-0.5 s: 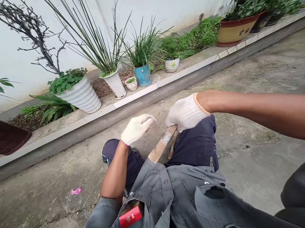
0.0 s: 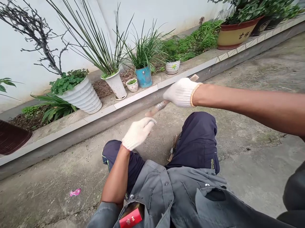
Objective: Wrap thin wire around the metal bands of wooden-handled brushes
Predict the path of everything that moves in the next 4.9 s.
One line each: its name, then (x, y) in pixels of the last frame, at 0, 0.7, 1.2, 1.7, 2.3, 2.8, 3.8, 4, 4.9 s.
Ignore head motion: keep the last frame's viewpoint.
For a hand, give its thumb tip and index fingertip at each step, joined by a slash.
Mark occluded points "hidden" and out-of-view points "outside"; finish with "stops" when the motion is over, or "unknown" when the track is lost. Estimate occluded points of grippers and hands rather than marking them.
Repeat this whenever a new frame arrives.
wooden brush with wire-wrapped band: (163, 104) (168, 102) (168, 114) (169, 130) (155, 105) (147, 90) (147, 95) (153, 104) hidden
thin wire: (157, 122) (159, 121) (154, 110) (157, 122) (155, 119) (147, 104) (148, 112) (148, 112) (153, 121)
left hand: (152, 123)/(156, 124) (154, 123)/(158, 126) (161, 124)/(165, 128) (148, 116)/(152, 119) (147, 117)/(150, 119) (150, 115)/(153, 118) (147, 109)/(149, 113) (144, 110)/(146, 114) (146, 118)/(148, 122)

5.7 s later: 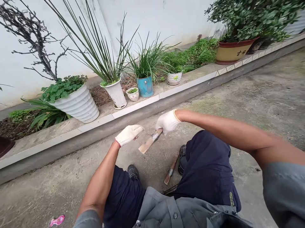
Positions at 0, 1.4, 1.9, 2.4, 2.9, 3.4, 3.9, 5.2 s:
wooden brush with wire-wrapped band: (155, 136) (161, 125) (148, 114) (158, 135) (153, 111) (151, 113) (159, 132) (162, 122)
thin wire: (147, 133) (155, 132) (147, 123) (151, 132) (152, 128) (151, 123) (151, 129) (152, 129)
left hand: (143, 129)/(144, 133) (153, 133)/(155, 137) (152, 130)/(154, 136) (147, 128)/(147, 132) (150, 124)/(151, 128) (152, 125)/(152, 132) (146, 125)/(146, 129) (149, 127)/(150, 130)
right hand: (165, 132)/(164, 131) (169, 124)/(168, 124) (156, 117)/(156, 116) (167, 133)/(166, 132) (159, 112)/(159, 112) (155, 119)/(157, 118) (167, 129)/(166, 129) (168, 118)/(169, 120)

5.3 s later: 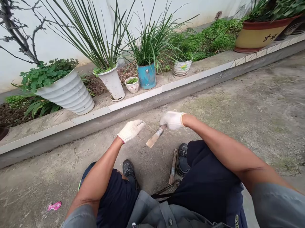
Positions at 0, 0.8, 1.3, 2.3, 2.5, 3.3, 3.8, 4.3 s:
wooden brush with wire-wrapped band: (159, 132) (157, 130) (165, 123) (153, 113) (158, 111) (162, 124) (158, 113) (152, 120)
left hand: (144, 124)/(145, 129) (145, 124)/(144, 129) (147, 129)/(148, 132) (155, 130)/(157, 136) (155, 137)/(157, 141) (147, 129)/(148, 133) (155, 136)/(157, 140) (153, 131)/(153, 136)
right hand: (168, 127)/(167, 128) (163, 126)/(163, 127) (171, 118)/(170, 119) (158, 117)/(157, 116) (165, 110)/(164, 110) (169, 118)/(169, 119) (166, 112)/(165, 113) (158, 124)/(159, 123)

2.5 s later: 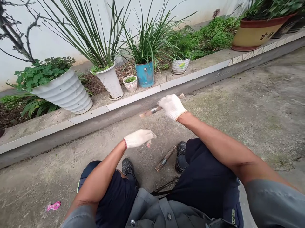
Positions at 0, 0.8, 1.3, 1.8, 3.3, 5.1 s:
wooden brush with wire-wrapped band: (156, 109) (160, 122) (156, 111) (150, 119) (155, 131) hidden
thin wire: (152, 125) (149, 130) (150, 128) (150, 126) (148, 129) (147, 146)
left hand: (154, 135)/(156, 139) (146, 128)/(147, 132) (153, 134)/(155, 138) (151, 129)/(152, 134) (144, 126)/(146, 128) (143, 136)/(143, 140)
right hand: (163, 108)/(162, 108) (167, 116)/(167, 117) (165, 110)/(164, 111) (157, 122)/(157, 121) (167, 129)/(166, 129) unknown

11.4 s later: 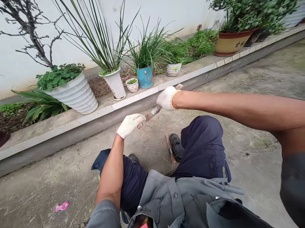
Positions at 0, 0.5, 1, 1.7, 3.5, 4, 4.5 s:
wooden brush with wire-wrapped band: hidden (142, 99) (161, 123) (157, 109) hidden (159, 101) (150, 121)
thin wire: (147, 124) (146, 113) (153, 120) (153, 115) (163, 128) (157, 117) (154, 129)
left hand: (144, 119)/(146, 121) (146, 115)/(151, 117) (149, 117)/(148, 122) (151, 113)/(152, 117) (155, 122)/(156, 125) (158, 124)/(160, 127) (157, 124)/(157, 130)

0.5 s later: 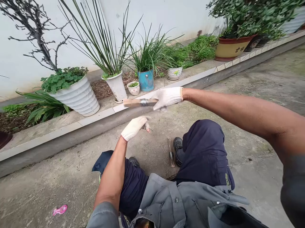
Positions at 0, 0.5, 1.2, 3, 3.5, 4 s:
wooden brush with wire-wrapped band: (144, 103) (163, 127) (159, 113) hidden (160, 105) (152, 125)
thin wire: (147, 116) (154, 124) (155, 119) (165, 132) (159, 120) (155, 133)
left hand: (147, 119)/(152, 121) (150, 120)/(149, 125) (152, 116)/(153, 120) (156, 126)/(158, 128) (159, 127)/(161, 131) (159, 128)/(159, 133)
right hand: (154, 111)/(156, 109) (174, 126)/(173, 124) (168, 111)/(166, 112) unknown

